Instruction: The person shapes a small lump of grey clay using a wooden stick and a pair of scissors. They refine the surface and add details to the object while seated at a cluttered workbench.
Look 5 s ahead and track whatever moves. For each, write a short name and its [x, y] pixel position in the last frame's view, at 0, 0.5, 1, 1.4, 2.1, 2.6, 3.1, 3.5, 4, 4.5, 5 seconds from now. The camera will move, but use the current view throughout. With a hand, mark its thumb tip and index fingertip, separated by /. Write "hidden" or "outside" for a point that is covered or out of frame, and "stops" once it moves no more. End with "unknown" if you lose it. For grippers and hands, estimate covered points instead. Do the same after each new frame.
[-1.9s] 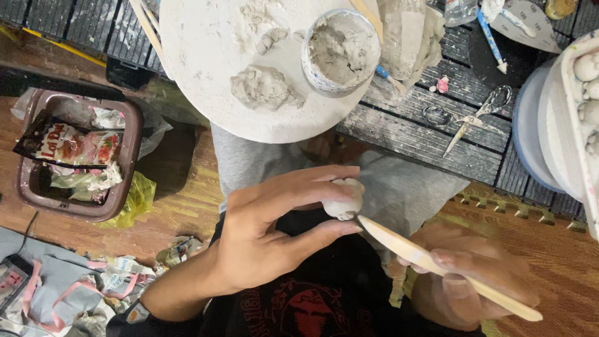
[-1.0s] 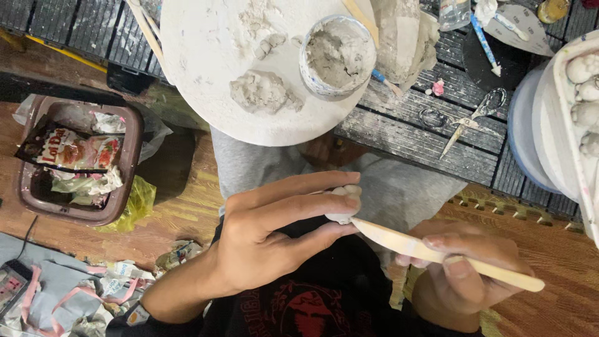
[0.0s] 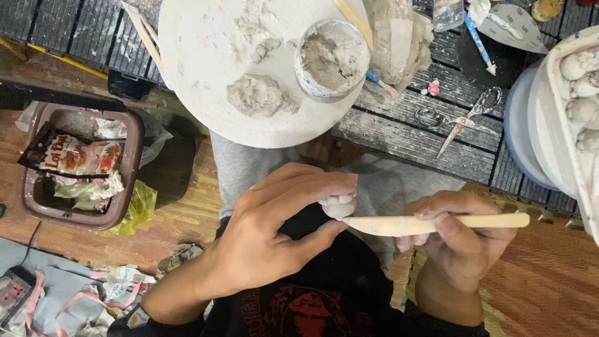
small grey clay figurine: [338, 203] [339, 203] [339, 206] [342, 210] [333, 207] [330, 214] [333, 233] [341, 217] [343, 223] [342, 219] [340, 215]
wooden sculpting knife: [434, 224] [435, 218] [437, 224] [447, 227] [441, 232] [428, 266] [477, 266] [495, 269] [432, 301] [404, 288] [383, 285]
left hand: [340, 227]/[345, 184] [339, 227]/[351, 186] [346, 238]/[346, 185] [345, 238]/[352, 196] [343, 233]/[347, 184] [341, 237]/[346, 199] [341, 258]/[357, 224] [346, 253]/[347, 230] [362, 251]/[357, 207] [361, 237]/[349, 198] [352, 226]/[345, 190]
right hand: [448, 215]/[430, 214] [446, 210]/[429, 205] [454, 219]/[434, 216] [469, 224]/[448, 218] [451, 240]/[441, 226] [427, 275]/[420, 253] [480, 277]/[469, 256] [521, 288]/[507, 260] [418, 308]/[444, 290] [394, 308]/[416, 285] [372, 297]/[392, 283]

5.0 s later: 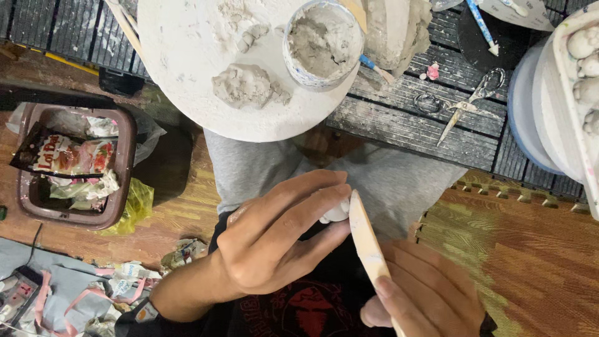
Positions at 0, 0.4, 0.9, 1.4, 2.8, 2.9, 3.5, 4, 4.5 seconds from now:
small grey clay figurine: [336, 210] [337, 212] [337, 186] [338, 193] [336, 196] [336, 197] [337, 204] [330, 179] [332, 186]
wooden sculpting knife: [383, 278] [475, 269] [426, 237] [401, 253] [454, 261] [458, 261] [466, 253] [444, 238] [424, 219]
left hand: [349, 221]/[340, 184] [365, 252]/[345, 217] [327, 214]/[328, 167] [333, 213]/[337, 169] [335, 217]/[339, 191] [337, 218]/[339, 191] [346, 230]/[335, 204] [340, 205]/[343, 183] [339, 208]/[345, 173]
right hand: [373, 291]/[392, 277] [440, 283]/[450, 258] [433, 247]/[445, 218] [404, 270]/[403, 240] [465, 283]/[468, 257] [473, 280]/[466, 250] [476, 268]/[478, 240] [431, 246]/[438, 235] [420, 223]/[428, 208]

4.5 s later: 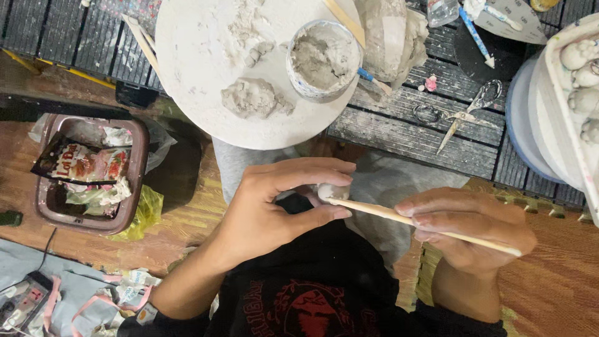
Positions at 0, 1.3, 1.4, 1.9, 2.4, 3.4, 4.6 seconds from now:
small grey clay figurine: [333, 192] [337, 200] [337, 202] [341, 211] [339, 212] [338, 210] [339, 219]
wooden sculpting knife: [424, 225] [413, 270] [413, 274] [460, 252] [433, 274] [421, 280] [460, 259]
left hand: [340, 213]/[346, 179] [344, 219]/[349, 184] [343, 222]/[349, 188] [346, 241]/[349, 197] [345, 237]/[350, 195] [341, 231]/[348, 196] [341, 248]/[345, 215]
right hand: [420, 229]/[428, 214] [393, 273]/[405, 257] [395, 281]/[404, 262] [477, 259]/[467, 254] [430, 279]/[440, 271] [408, 283]/[412, 265] [478, 272]/[477, 256]

